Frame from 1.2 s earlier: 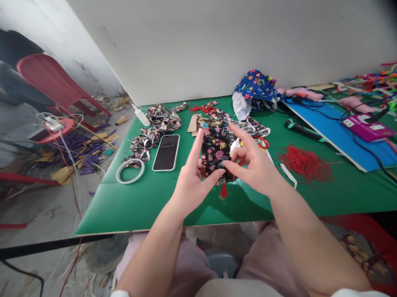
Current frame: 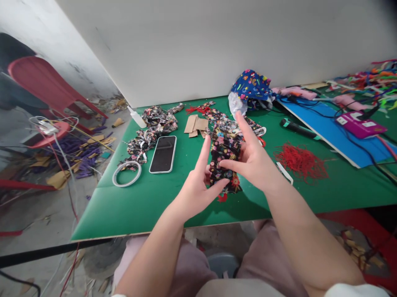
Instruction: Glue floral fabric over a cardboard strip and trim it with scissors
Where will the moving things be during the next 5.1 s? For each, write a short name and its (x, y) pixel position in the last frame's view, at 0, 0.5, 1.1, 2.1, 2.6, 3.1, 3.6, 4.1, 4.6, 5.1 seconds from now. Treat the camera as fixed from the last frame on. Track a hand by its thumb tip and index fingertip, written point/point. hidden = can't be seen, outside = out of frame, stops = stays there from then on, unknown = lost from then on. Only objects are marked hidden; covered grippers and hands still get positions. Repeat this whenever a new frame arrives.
black floral fabric-covered cardboard strip: (225, 160) (230, 170) (226, 174) (221, 165) (211, 155) (223, 171) (217, 163) (184, 159) (188, 164) (181, 147)
scissors with yellow and red handles: (261, 143) (261, 143) (261, 143) (261, 143) (261, 143) (261, 143) (261, 143) (247, 145) (246, 146) (256, 129)
left hand: (227, 182)/(204, 138) (228, 191)/(219, 143) (229, 184)/(216, 141) (219, 168)/(220, 158) (208, 172)/(226, 160) (219, 170)/(223, 165) (213, 167)/(214, 163) (185, 153)/(183, 147) (180, 151)/(194, 150) (191, 154)/(184, 147)
right hand: (220, 163)/(237, 112) (235, 144)/(250, 108) (234, 145)/(235, 121) (227, 152)/(224, 136) (226, 157)/(222, 131) (230, 161)/(219, 138) (244, 146)/(238, 133) (251, 146)/(247, 139) (253, 151)/(247, 136) (253, 138)/(258, 126)

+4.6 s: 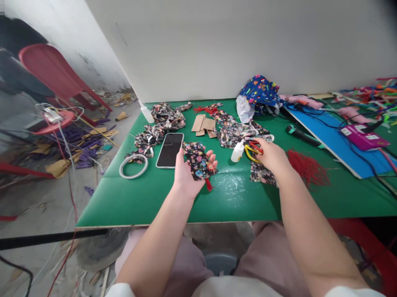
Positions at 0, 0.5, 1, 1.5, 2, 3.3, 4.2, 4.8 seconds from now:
black floral fabric-covered cardboard strip: (197, 160) (195, 143) (216, 162) (225, 142) (198, 140) (168, 136) (149, 131) (158, 131)
scissors with yellow and red handles: (252, 148) (266, 133) (247, 150) (255, 147) (246, 145) (274, 147) (256, 151) (242, 154)
left hand: (191, 147)/(204, 148) (204, 150)/(198, 143) (205, 161)/(220, 165) (203, 156)/(194, 140) (211, 158)/(220, 157) (190, 146)/(191, 146) (183, 148)/(170, 138) (188, 150)/(177, 140)
right hand: (259, 153)/(253, 139) (261, 141)/(266, 130) (239, 163)/(248, 130) (239, 154)/(255, 124) (229, 161)/(242, 133) (245, 152)/(257, 140) unknown

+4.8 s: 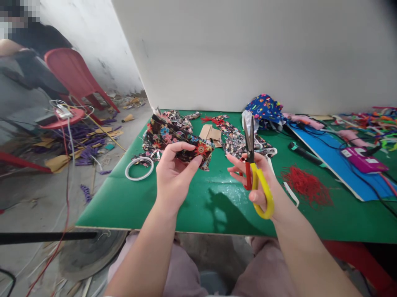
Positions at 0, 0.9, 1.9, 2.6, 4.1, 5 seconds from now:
black floral fabric-covered cardboard strip: (176, 139) (187, 143) (192, 144) (192, 143) (190, 140) (191, 139)
scissors with yellow and red handles: (252, 167) (251, 191) (249, 195) (248, 195) (245, 196) (243, 194)
left hand: (201, 158)/(193, 148) (202, 163)/(200, 156) (208, 168)/(208, 159) (210, 167)/(207, 158) (213, 171)/(202, 153) (217, 172)/(207, 153)
right hand: (251, 200)/(244, 159) (246, 231)/(232, 189) (274, 236)/(230, 194) (266, 226)/(230, 197) (229, 236)/(226, 188) (253, 219)/(226, 191)

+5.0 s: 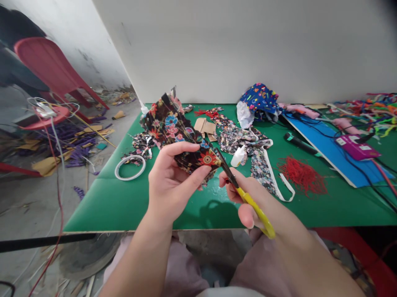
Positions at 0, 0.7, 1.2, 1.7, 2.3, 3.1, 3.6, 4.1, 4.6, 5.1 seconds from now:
right hand: (250, 218)/(222, 187) (224, 205)/(223, 190) unknown

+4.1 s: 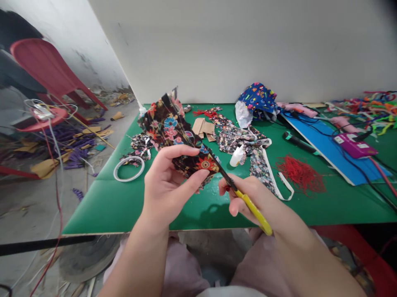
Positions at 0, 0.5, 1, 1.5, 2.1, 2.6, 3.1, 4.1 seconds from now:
black floral fabric-covered cardboard strip: (177, 135) (177, 135) (177, 135) (181, 136) (186, 138) (181, 141) (185, 142) (185, 142)
left hand: (206, 172)/(196, 153) (208, 173)/(196, 153) (207, 172)/(195, 152) (208, 174)/(198, 156) (211, 177)/(202, 158) (202, 168)/(195, 162) (205, 170)/(199, 163) (206, 169)/(198, 163)
right hand: (217, 207)/(222, 195) (221, 209)/(222, 196) (227, 249)/(218, 190) (221, 229)/(219, 189) (250, 229)/(222, 192) (235, 229)/(218, 193) (229, 231)/(218, 193) (226, 207)/(221, 200)

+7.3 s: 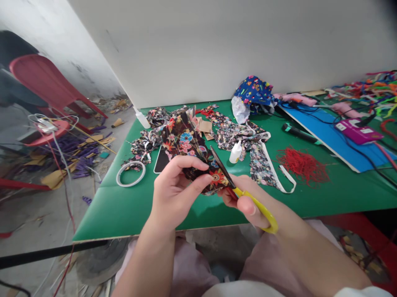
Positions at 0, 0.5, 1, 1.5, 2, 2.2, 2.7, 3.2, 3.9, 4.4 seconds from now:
black floral fabric-covered cardboard strip: (192, 148) (192, 148) (192, 148) (205, 160) (210, 160) (211, 162) (208, 163) (219, 154) (220, 154) (231, 151)
scissors with yellow and red handles: (238, 191) (238, 191) (238, 191) (244, 191) (245, 193) (247, 195) (245, 198) (261, 199) (263, 204) (276, 205)
left hand: (211, 174)/(206, 168) (211, 175)/(204, 169) (211, 175)/(205, 167) (194, 163)/(180, 143) (160, 145)/(159, 144) (166, 153)/(161, 148) (176, 158)/(168, 153) (159, 188)/(157, 178) (156, 195)/(156, 187) (157, 195)/(157, 188)
right hand: (246, 205)/(221, 199) (242, 201)/(218, 195) (239, 195)/(222, 197) (235, 191)/(226, 198) (225, 185)/(225, 195) (226, 186)/(224, 196) (226, 188)/(224, 195) (243, 181)/(234, 193) (249, 186)/(236, 194) (264, 183)/(242, 194)

